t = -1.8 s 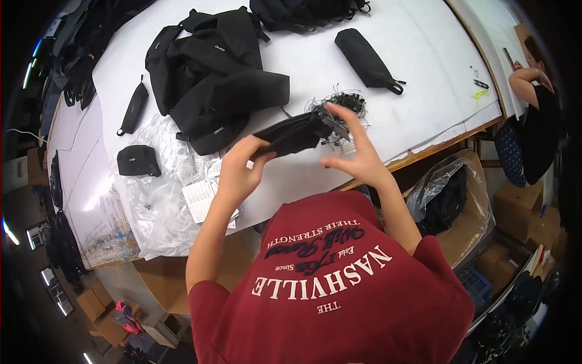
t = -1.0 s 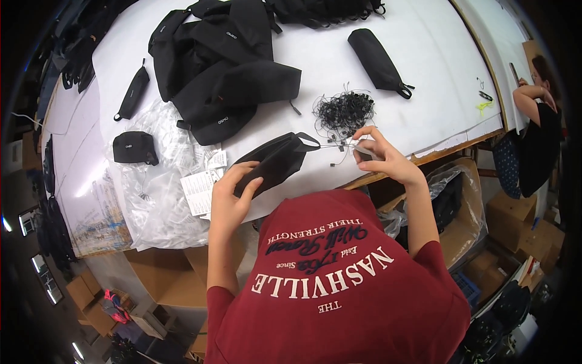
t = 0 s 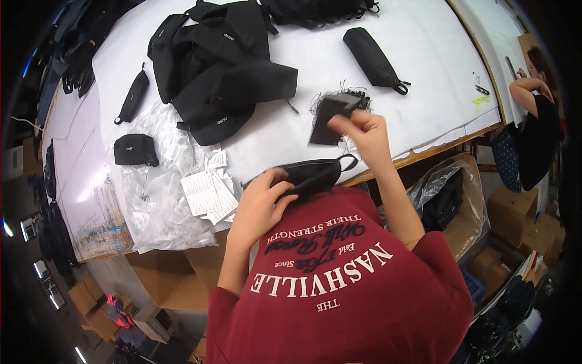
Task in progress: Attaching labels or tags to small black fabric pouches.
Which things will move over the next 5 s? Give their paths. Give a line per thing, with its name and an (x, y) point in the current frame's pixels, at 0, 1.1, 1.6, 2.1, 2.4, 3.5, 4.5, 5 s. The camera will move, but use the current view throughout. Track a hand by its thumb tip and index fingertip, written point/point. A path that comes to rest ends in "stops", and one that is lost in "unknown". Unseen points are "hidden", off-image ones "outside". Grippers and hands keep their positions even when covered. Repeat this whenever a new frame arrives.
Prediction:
black zippered fabric pouch: (302, 178) (297, 174) (284, 172) (260, 153) (251, 149) (249, 144) (283, 150) (283, 155)
left hand: (293, 197)/(289, 187) (289, 169)/(285, 159) (219, 149)/(215, 149) (247, 160)/(220, 143) (262, 148)/(257, 137) (248, 132)/(250, 122) (264, 156)/(257, 145) (262, 153)/(255, 150)
right hand: (340, 111)/(343, 129) (322, 180)/(326, 173) (322, 181)/(323, 175) (309, 168)/(312, 159) (295, 165)/(301, 158) (302, 180)/(300, 174) (320, 145)/(318, 124) (326, 141)/(327, 132)

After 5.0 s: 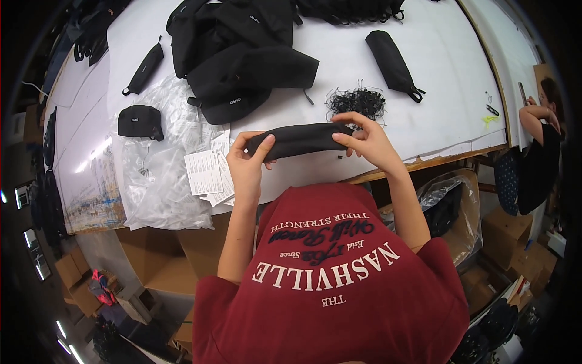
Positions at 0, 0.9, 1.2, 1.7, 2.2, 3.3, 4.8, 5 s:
black zippered fabric pouch: (300, 140) (389, 60) (387, 59) (380, 59) stops
black and white hang tags: hidden (202, 171) (201, 168) (200, 168) (252, 168) (301, 177) (293, 170) (294, 165)
black string tag fastener: hidden hidden hidden hidden hidden hidden (407, 84) (346, 122)
left hand: (273, 139)/(266, 135) (218, 185)/(187, 172) (214, 181)/(185, 173) (197, 173)/(191, 168) (242, 170)/(243, 161) (296, 178)/(297, 158) (292, 164)/(288, 155) (298, 159)/(289, 148)
right hand: (338, 136)/(340, 126) (410, 77)/(418, 82) (411, 74)/(417, 79) (385, 76)/(389, 72) (362, 85)/(366, 87) (410, 100)/(411, 96) (407, 91)/(403, 89) (350, 129)/(348, 128)

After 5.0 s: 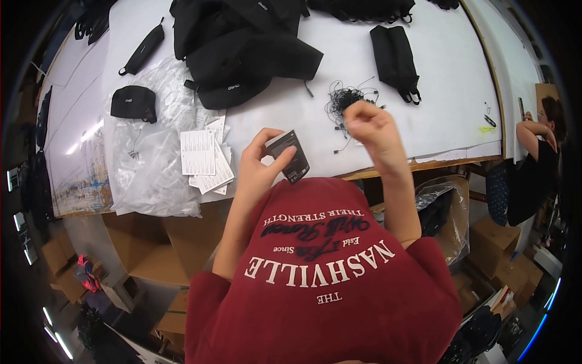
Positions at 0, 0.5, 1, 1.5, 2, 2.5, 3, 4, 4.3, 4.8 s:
black zippered fabric pouch: (283, 56) (283, 56) (283, 56) (275, 56) (290, 98) (294, 107) stops
black and white hang tags: (288, 156) (285, 157) (288, 179) (324, 104) (413, 88) (300, 157) (285, 155) (305, 139) (309, 148) (310, 145)
black string tag fastener: (346, 116) (301, 137) (292, 153) (338, 99) (430, 83) (302, 140) (292, 143) (300, 147) (306, 150) (305, 161)
left hand: (293, 150)/(285, 139) (291, 152)/(286, 143) (285, 156)/(288, 154) (230, 79)/(220, 65) (277, 142)/(279, 135) (290, 146)/(293, 136) (272, 144)/(270, 142) (275, 149)/(282, 145) (297, 158)/(301, 159) (300, 161)/(295, 161)
right hand: (349, 123)/(348, 121) (300, 141)/(304, 133) (299, 155)/(301, 152) (339, 106)/(339, 106) (430, 93)/(429, 91) (311, 147)/(312, 143) (305, 147)/(306, 139) (319, 142)/(321, 137) (316, 143)/(315, 144) (309, 158)/(312, 158)

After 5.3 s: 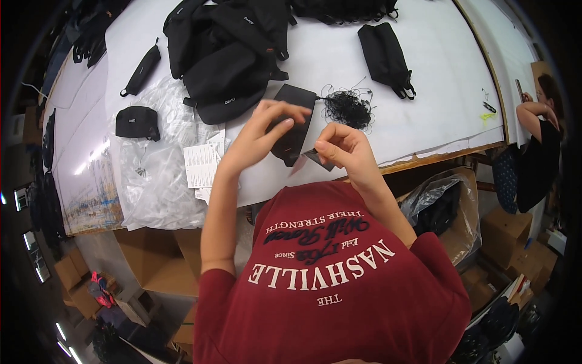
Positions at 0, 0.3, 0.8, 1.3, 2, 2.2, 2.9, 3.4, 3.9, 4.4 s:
black zippered fabric pouch: (293, 124) (303, 128) (304, 122) (314, 129) (311, 130) (311, 130) (323, 151) (336, 163) (332, 160) (315, 163)
black and white hang tags: (316, 158) (346, 149) (362, 142) (356, 136) (354, 141) (355, 138) (419, 109) (393, 85) (374, 98) hidden
black string tag fastener: (310, 151) (348, 140) (375, 145) (385, 140) hidden hidden (389, 131) (379, 129) (374, 127) hidden
left hand: (293, 128)/(302, 124) (293, 123)/(306, 117) (289, 125)/(294, 114) (294, 132)/(293, 124) (302, 142)/(297, 131) (301, 141)/(298, 131) (313, 163)/(310, 154) (322, 179)/(319, 171) (316, 175)/(313, 166) (309, 175)/(312, 163)
right hand: (316, 146)/(317, 149) (364, 129)/(362, 136) (391, 136)/(390, 145) (408, 135)/(402, 144) (349, 165)/(354, 140) (350, 162)/(354, 143) (410, 118)/(452, 106) (400, 89)/(384, 103) (381, 100)/(370, 112) (326, 167)/(336, 161)

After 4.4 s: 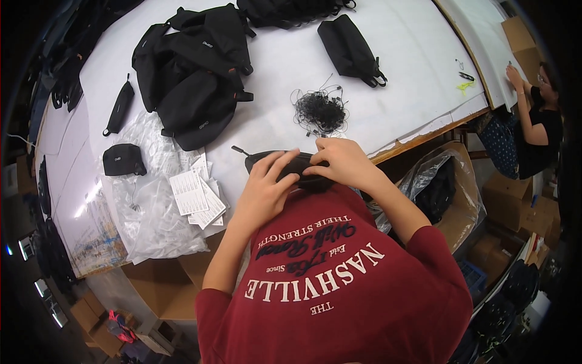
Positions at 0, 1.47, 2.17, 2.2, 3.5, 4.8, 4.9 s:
black zippered fabric pouch: (296, 170) (278, 149) (266, 148) (263, 151) (250, 166) (234, 156) (234, 156)
small white desiccant packet: hidden (247, 149) (270, 140) (266, 144) (255, 159) hidden hidden
left hand: (292, 182)/(293, 171) (260, 152)/(248, 142) (262, 158)/(242, 141) (263, 161)/(247, 142) (258, 178)/(258, 155) (220, 158)/(229, 145) (220, 158)/(229, 145)
right hand: (308, 171)/(318, 164) (305, 158)/(301, 150) (304, 158)/(301, 146) (301, 162)/(296, 150) (289, 182)/(276, 160) (304, 161)/(295, 155) (307, 160)/(299, 154)

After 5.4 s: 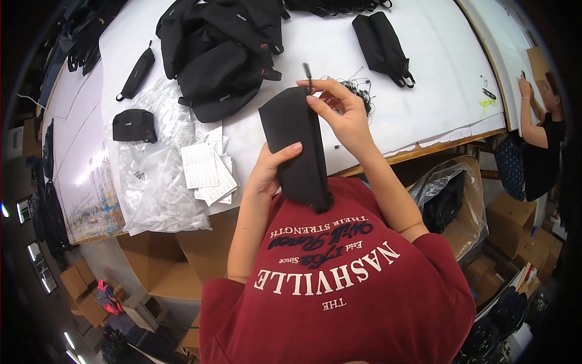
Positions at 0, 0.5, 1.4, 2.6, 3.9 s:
black zippered fabric pouch: (296, 146) (291, 143) (283, 142) (283, 138) (268, 127)
left hand: (299, 144)/(299, 130) (290, 139)/(295, 127) (281, 134)/(291, 125) (270, 121)/(290, 119) (251, 114)/(268, 115)
right hand: (309, 99)/(302, 86) (315, 125)/(316, 117) (306, 126)/(310, 121) (301, 131)/(304, 126) (289, 139)/(289, 132)

